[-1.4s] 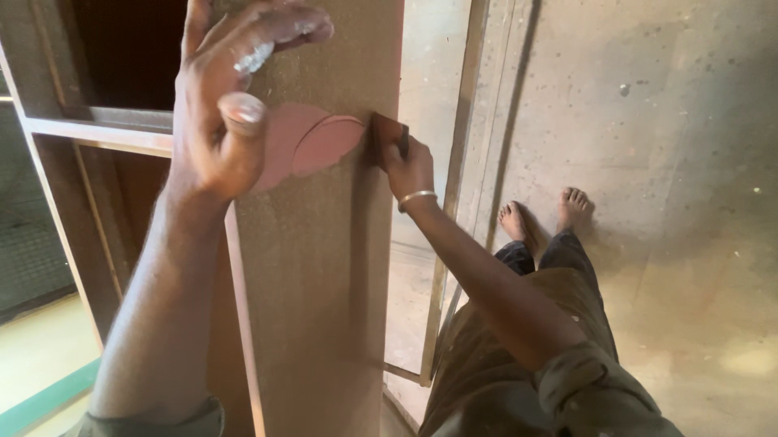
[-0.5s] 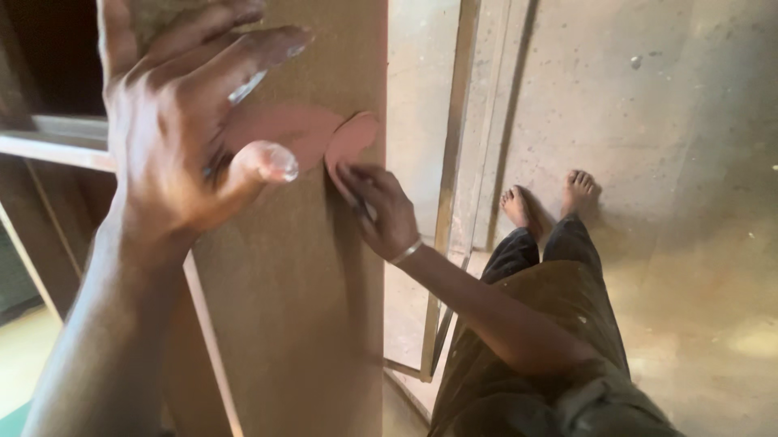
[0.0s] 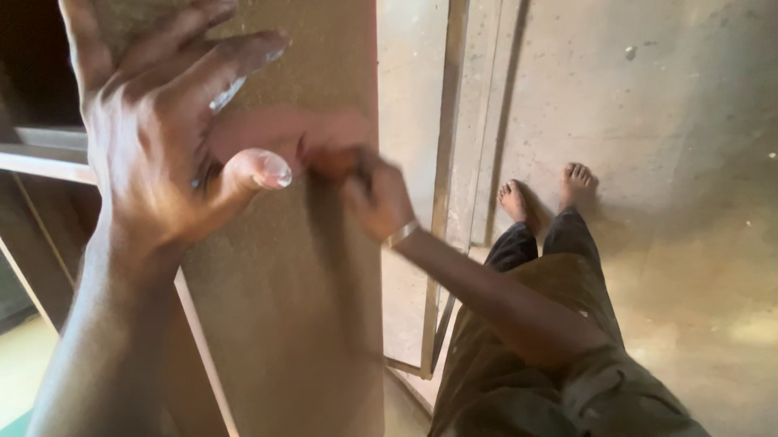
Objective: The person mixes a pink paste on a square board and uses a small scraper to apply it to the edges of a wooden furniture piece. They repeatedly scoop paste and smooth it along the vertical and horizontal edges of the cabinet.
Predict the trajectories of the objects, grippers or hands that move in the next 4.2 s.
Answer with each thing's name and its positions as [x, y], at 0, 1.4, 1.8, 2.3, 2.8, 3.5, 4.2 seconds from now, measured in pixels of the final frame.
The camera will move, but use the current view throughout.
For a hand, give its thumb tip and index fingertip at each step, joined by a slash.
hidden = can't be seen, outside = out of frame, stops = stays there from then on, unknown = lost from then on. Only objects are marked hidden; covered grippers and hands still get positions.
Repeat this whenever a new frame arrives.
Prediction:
small flat paste-covered scraper: [331, 161] [397, 128] [320, 136] [425, 188] [381, 142] [382, 215] [406, 213]
left hand: [290, 169]/[269, 47] [271, 153]/[264, 32] outside/[138, 22] [274, 339]/[277, 224] [332, 320]/[305, 281] [333, 330]/[310, 296] [352, 326]/[348, 288]
right hand: [371, 167]/[352, 160] [401, 151]/[396, 149] [321, 149]/[316, 168] [425, 198]/[421, 191] [388, 175]/[387, 153] [397, 226]/[387, 218] [409, 236]/[404, 218]

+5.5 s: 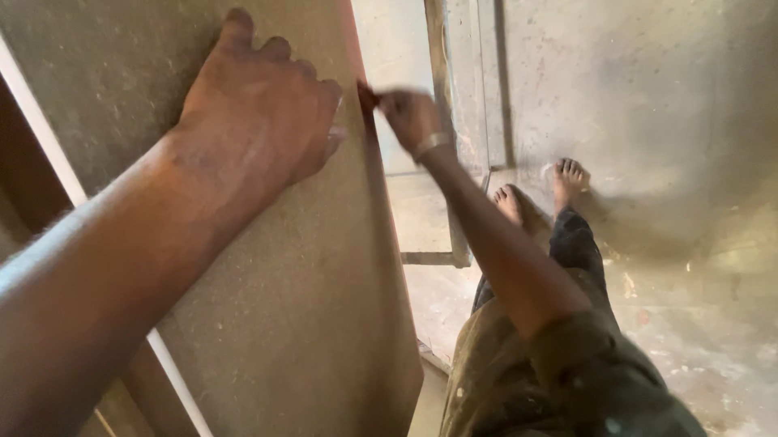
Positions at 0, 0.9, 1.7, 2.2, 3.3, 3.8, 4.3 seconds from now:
small flat paste-covered scraper: [371, 97] [379, 82] [388, 199] [382, 180] outside hidden hidden
left hand: [324, 146]/[296, 115] [319, 218]/[305, 173] [351, 304]/[333, 264] [359, 292]/[345, 269] outside outside unknown
right hand: [384, 115]/[376, 108] [403, 111]/[387, 88] [399, 215]/[389, 194] [404, 183]/[389, 172] outside unknown

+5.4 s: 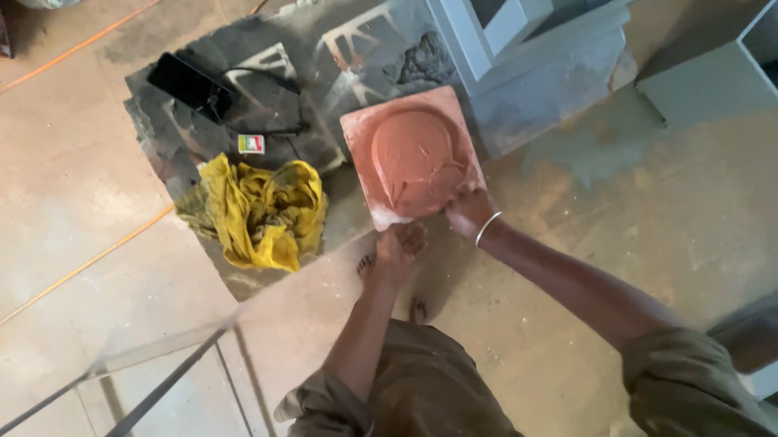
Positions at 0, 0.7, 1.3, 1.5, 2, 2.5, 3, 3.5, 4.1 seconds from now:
small flat paste-covered scraper: [452, 194] [411, 190] [421, 203] [440, 253] outside outside outside outside outside
left hand: [402, 223]/[410, 222] [392, 237]/[400, 231] [387, 247]/[391, 239] [378, 295]/[381, 281] outside outside outside outside outside
right hand: [448, 207]/[443, 196] [417, 207]/[409, 193] [421, 209]/[424, 206] [455, 260]/[452, 251] outside outside outside outside outside

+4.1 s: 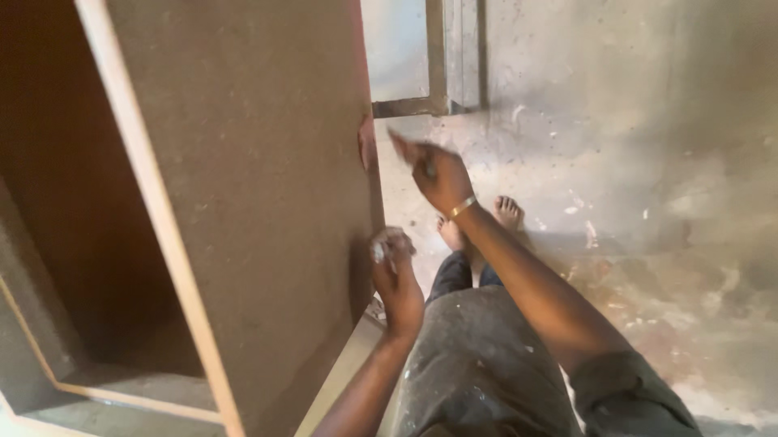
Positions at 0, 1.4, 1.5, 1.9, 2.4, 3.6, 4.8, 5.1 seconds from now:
small flat paste-covered scraper: [407, 151] [394, 128] [379, 115] [391, 134] [388, 126] [375, 158] [399, 282] [391, 277]
left hand: [399, 242]/[402, 239] [379, 201]/[385, 188] [379, 205]/[384, 192] [384, 222]/[392, 210] [390, 243]/[399, 232] [387, 269]/[399, 258] [417, 317]/[431, 317] [461, 379]/[472, 374]
right hand: [406, 161]/[393, 141] [395, 129]/[393, 134] [386, 122]/[388, 126] [400, 148]/[391, 132] [403, 156]/[390, 134] [392, 172]/[373, 158] [404, 294]/[399, 265] [392, 302]/[392, 279]

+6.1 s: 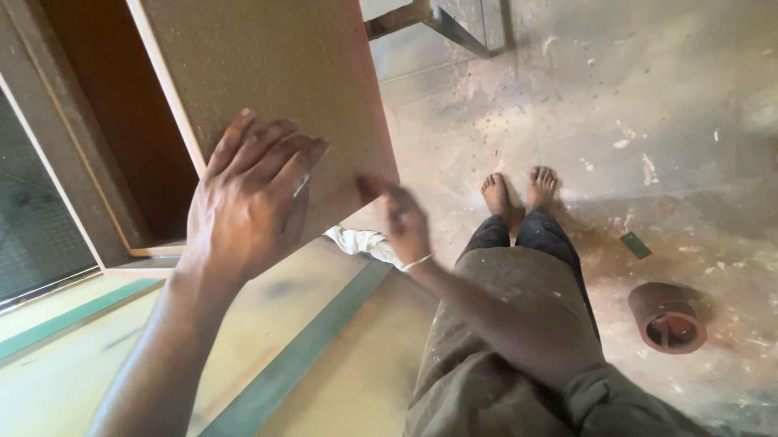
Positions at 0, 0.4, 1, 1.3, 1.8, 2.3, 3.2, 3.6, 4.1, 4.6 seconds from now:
small flat paste-covered scraper: [374, 189] [388, 183] [326, 219] [356, 209] [324, 260] [358, 237] [403, 81] [390, 120] [459, 112] outside
left hand: [293, 183]/[318, 140] [289, 187]/[316, 141] [273, 159]/[286, 115] [277, 156]/[285, 119] [245, 156]/[234, 91] [276, 163]/[285, 84] [291, 150]/[297, 95] [290, 149]/[298, 87] [292, 147]/[283, 92] outside
right hand: [386, 210]/[378, 187] [394, 190]/[391, 182] [343, 237]/[330, 208] [358, 244]/[351, 228] [339, 272]/[318, 254] [377, 243]/[364, 222] [402, 91]/[394, 81] [402, 130]/[387, 121] [466, 115]/[461, 113] outside

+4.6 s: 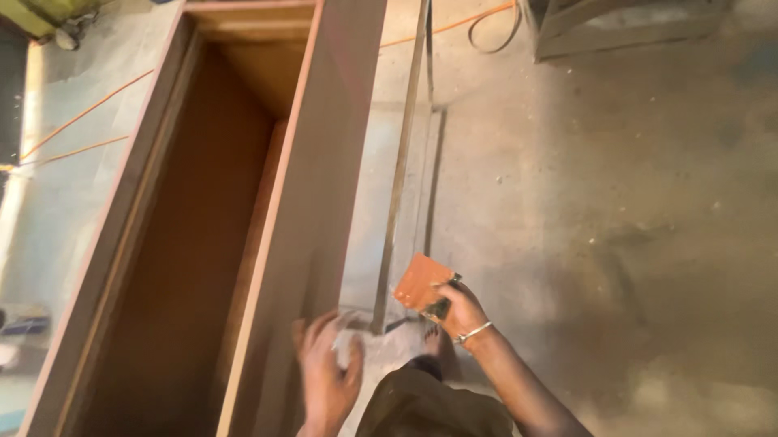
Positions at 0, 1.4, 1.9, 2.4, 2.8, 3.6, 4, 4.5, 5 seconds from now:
small flat paste-covered scraper: [425, 285] outside outside outside outside outside outside outside outside
left hand: [356, 338]/[355, 316] outside outside outside outside outside outside outside outside
right hand: [439, 283]/[434, 276] outside outside outside outside outside outside outside outside

